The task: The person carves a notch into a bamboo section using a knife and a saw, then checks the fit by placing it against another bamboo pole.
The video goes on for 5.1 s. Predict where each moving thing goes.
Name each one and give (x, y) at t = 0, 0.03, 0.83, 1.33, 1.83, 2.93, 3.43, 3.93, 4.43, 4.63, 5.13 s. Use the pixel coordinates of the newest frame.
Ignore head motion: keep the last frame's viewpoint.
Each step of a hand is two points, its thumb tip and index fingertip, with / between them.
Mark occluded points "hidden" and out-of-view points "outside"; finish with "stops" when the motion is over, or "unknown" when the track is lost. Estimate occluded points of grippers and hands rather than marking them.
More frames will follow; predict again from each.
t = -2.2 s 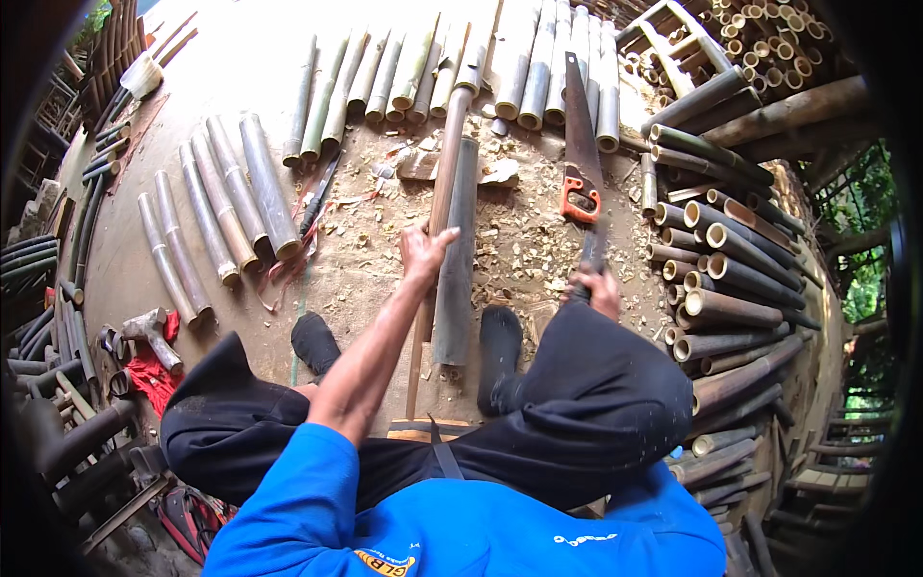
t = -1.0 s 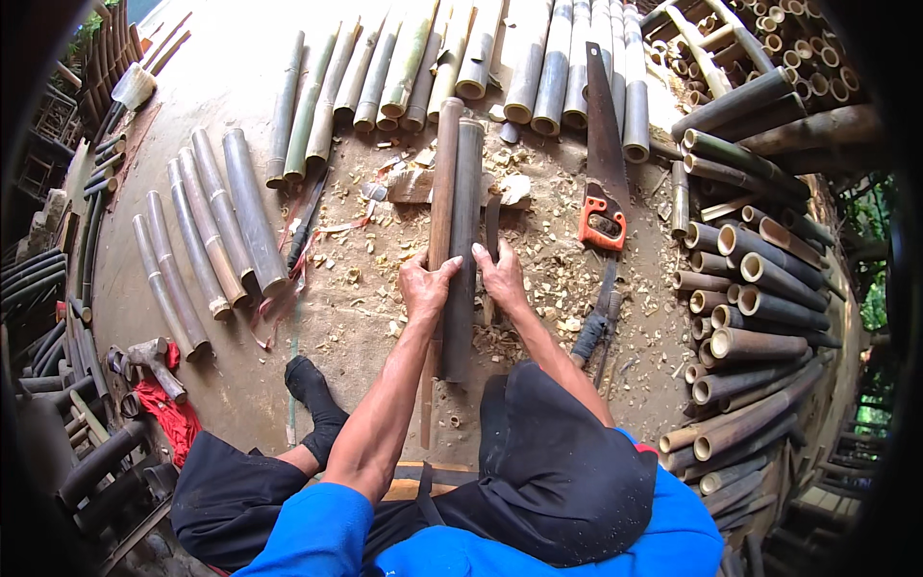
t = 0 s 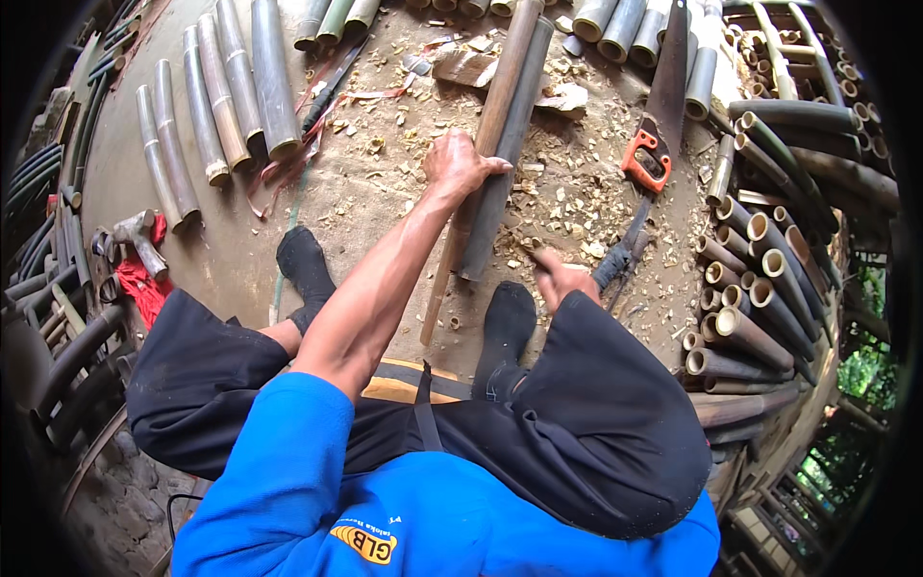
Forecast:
thick grey bamboo section: (508, 149) (505, 150) (505, 157) (507, 154) (502, 155) (512, 140) (520, 141) (518, 137) (497, 143) (508, 122) (497, 150)
brown bamboo tube with long tongue: (480, 151) (477, 153) (476, 168) (479, 164) (474, 162) (480, 157) (487, 154) (488, 152) (468, 137) (572, 99) (697, 219)
small dark carving knife: (534, 254) (526, 271) (507, 300) (550, 295) (508, 299) (524, 176) (562, 219) (594, 260) (620, 295) stops
short hooked knife with wooden handle: hidden hidden hidden hidden hidden hidden (669, 234) (590, 203) (572, 211) stops
left hand: (505, 166)/(465, 157) (508, 170)/(468, 158) (513, 173)/(474, 148) (512, 169)/(472, 149) (509, 167)/(467, 146) (499, 223)/(447, 179) (499, 227)/(453, 185) (500, 221)/(458, 179) (480, 196)/(461, 176) (558, 167)/(536, 132) (506, 183)/(462, 153)
right hand: (548, 265)/(542, 255) (542, 277)/(537, 267) (512, 303)/(515, 298) (554, 302)/(559, 295) (513, 300)/(517, 296) (535, 187)/(543, 183) (606, 210)/(610, 214) (579, 194)/(601, 178) (489, 232)/(523, 193) (485, 234)/(507, 189) (647, 275)/(674, 274)

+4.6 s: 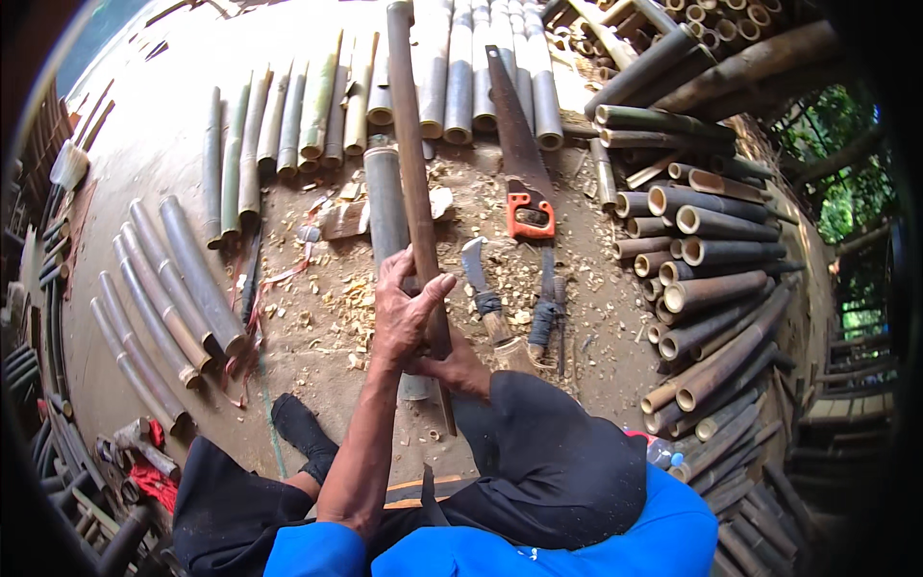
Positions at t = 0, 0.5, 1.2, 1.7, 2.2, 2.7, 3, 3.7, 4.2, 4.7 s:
thick grey bamboo section: (391, 257) (401, 275) (269, 259) (353, 299) (349, 292) (349, 300) (351, 309) (363, 302) stops
brown bamboo tube with long tongue: (420, 224) (599, 234) (580, 242) stops
long machete with black wrapped handle: (547, 296) (547, 296) (547, 296) (547, 296) (547, 296) (547, 296) (547, 291) (368, 272) (401, 224) (438, 180)
hand saw with orange handle: (519, 149) (519, 149) (519, 149) (519, 149) (560, 145) (598, 197) stops
worn wooden chopping block: (385, 213) (385, 213) (387, 208) (377, 244) stops
left hand: (442, 278)/(417, 253) (420, 301)/(375, 290) (266, 339)/(245, 293) (344, 368)/(316, 327) (342, 353)/(316, 322) (346, 353)/(317, 322) (356, 344)/(325, 321) (367, 337)/(328, 309) (361, 344)/(333, 316) (365, 344)/(332, 311)
right hand: (413, 358)/(417, 311) (583, 306)/(608, 289) (431, 229)/(432, 192) (522, 252)/(540, 247) (548, 218)/(559, 216) (551, 298)/(572, 294) (543, 315)/(558, 309) (413, 274)/(428, 255) (436, 234)/(451, 232) (446, 220)/(462, 227)

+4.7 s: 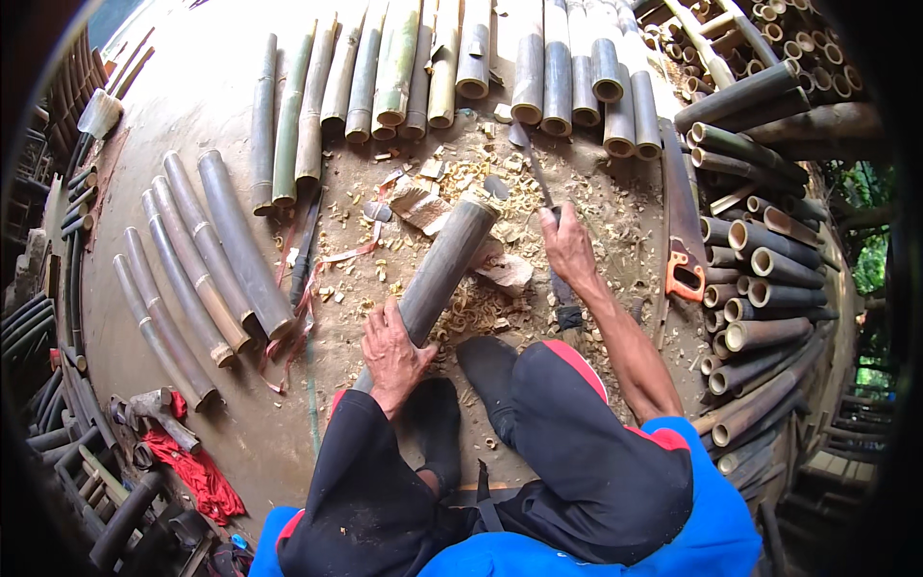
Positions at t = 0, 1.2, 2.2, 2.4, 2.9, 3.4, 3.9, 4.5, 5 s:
thick grey bamboo section: (431, 291) (419, 313) (428, 308) (424, 310) (422, 309) (427, 308) (421, 300) (423, 294) (430, 287)
long machete with black wrapped handle: (541, 180) (430, 267) (529, 222) (527, 226) (447, 251) (478, 238) (532, 211) (525, 226) (529, 184)
right hand: (534, 221)/(548, 229) (506, 256)/(522, 251) (527, 225)/(542, 221) (531, 224)/(543, 225) (514, 246)/(528, 242) (522, 233)/(532, 236) (529, 221)/(541, 224) (519, 235)/(530, 240) (518, 224)/(531, 232)

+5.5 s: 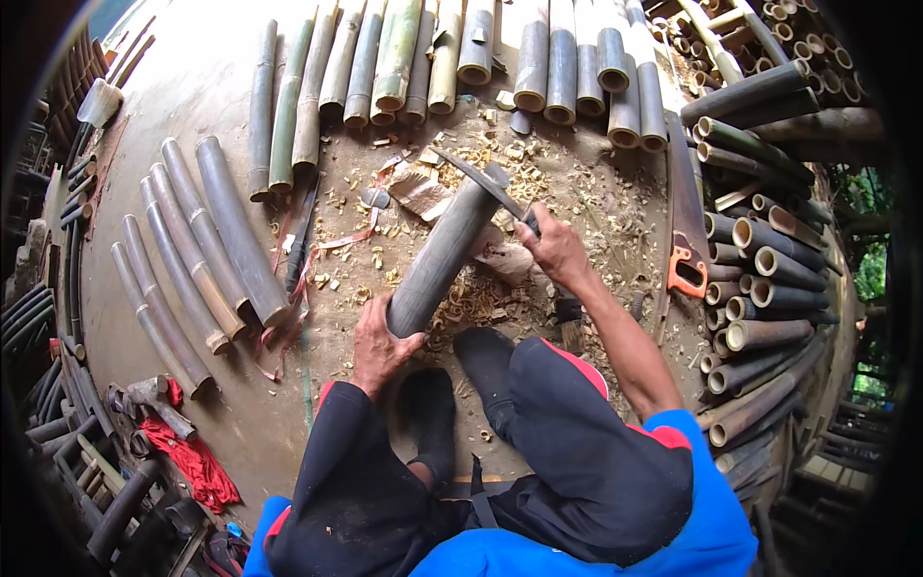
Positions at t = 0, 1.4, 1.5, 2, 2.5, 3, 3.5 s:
thick grey bamboo section: (433, 274) (437, 271) (434, 273) (422, 299) (433, 286) (348, 348) (354, 346)
long machete with black wrapped handle: (498, 192) (559, 199) (561, 200) (573, 198) (575, 206) stops
worn wooden chopping block: (461, 224) (461, 224) (461, 224) (461, 224) (461, 224) (449, 281) (456, 306)
wide blue-grey bamboo tube: (239, 232) (239, 232) (239, 232) (232, 236) (235, 207) stops
left hand: (422, 336)/(395, 296) (421, 333)/(396, 295) (419, 331)/(395, 292) (293, 301)/(295, 305) (431, 306)/(379, 270) (337, 380)/(329, 332) (365, 212)/(345, 202)
right hand: (508, 237)/(526, 235) (533, 204)/(547, 216) (543, 197)/(555, 208) (580, 222)/(596, 217) (519, 248)/(538, 225) (471, 341)/(490, 297) (550, 310)/(573, 291)

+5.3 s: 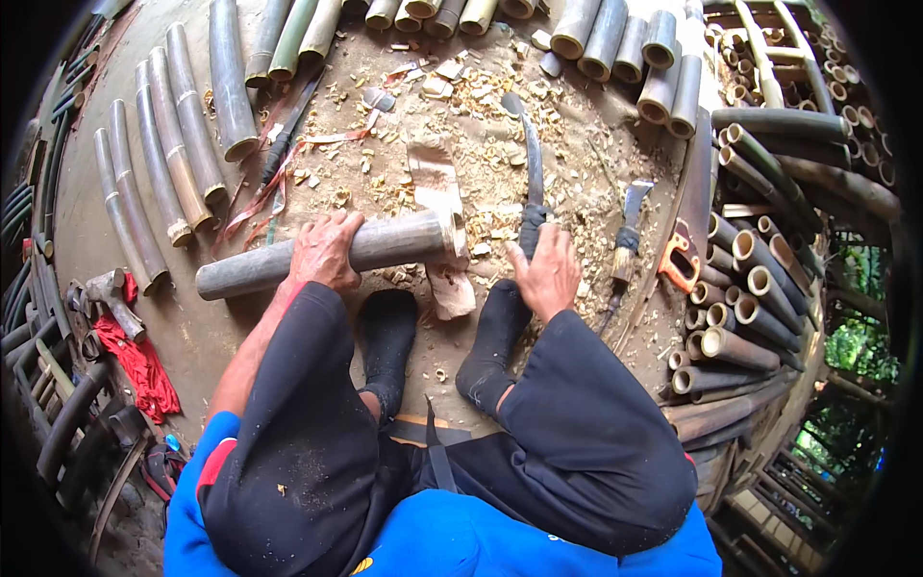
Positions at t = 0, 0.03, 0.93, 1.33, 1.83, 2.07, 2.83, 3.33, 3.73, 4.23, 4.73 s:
long machete with black wrapped handle: (534, 180) (539, 183) (474, 196) (468, 206) (449, 202) (454, 223) (448, 207) (446, 196) (485, 209) (438, 180) (481, 187)
left hand: (351, 267)/(357, 224) (353, 268)/(359, 225) (361, 269)/(370, 220) (361, 265)/(367, 220) (363, 259)/(367, 224) (360, 261)/(363, 225) (366, 262)/(368, 222) (364, 264)/(366, 223) (361, 257)/(367, 219) (359, 244)/(366, 213) (360, 268)/(364, 218)
right hand: (510, 244)/(544, 236) (517, 240)/(549, 233) (502, 266)/(512, 236) (483, 266)/(497, 228) (488, 262)/(497, 232) (474, 259)/(489, 224) (485, 251)/(499, 222) (492, 258)/(499, 216) (510, 252)/(518, 234) (488, 257)/(495, 225) (510, 267)/(517, 225)

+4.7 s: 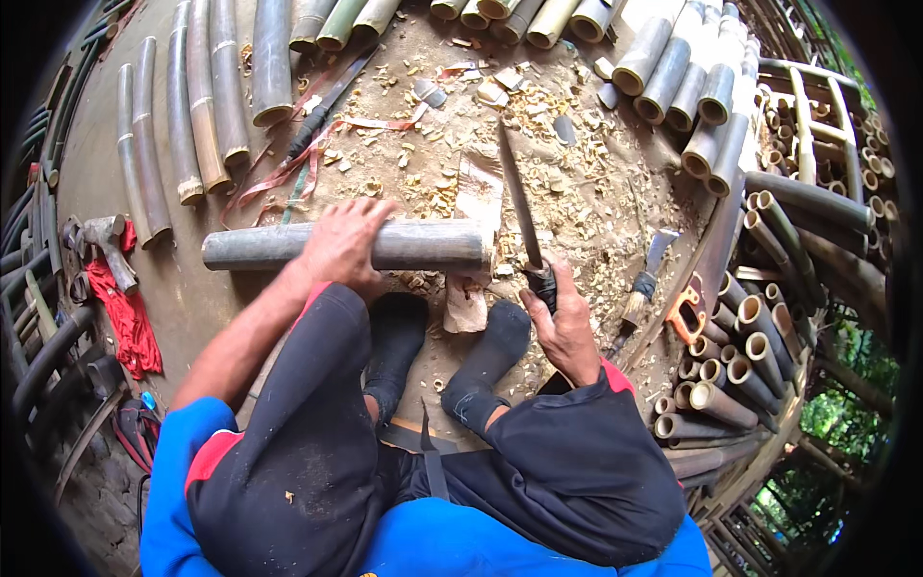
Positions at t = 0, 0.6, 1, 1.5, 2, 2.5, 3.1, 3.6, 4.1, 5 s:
long machete with black wrapped handle: (524, 216) (493, 209) (488, 211) (504, 203) (510, 253) (486, 211) (527, 231) (501, 229) (487, 203) (506, 203)
left hand: (372, 266)/(385, 216) (371, 267)/(372, 229) (374, 271)/(379, 232) (372, 263)/(379, 220) (377, 250)/(381, 216) (376, 255)/(386, 210) (365, 269)/(375, 221) (366, 269)/(372, 221) (362, 261)/(373, 214) (358, 277)/(364, 218)
right hand: (528, 294)/(542, 253) (513, 282)/(532, 261) (514, 292)/(534, 256) (507, 282)/(531, 252) (511, 286)/(530, 258) (516, 281)/(530, 251) (519, 290)/(545, 263) (520, 283)/(538, 265) stops

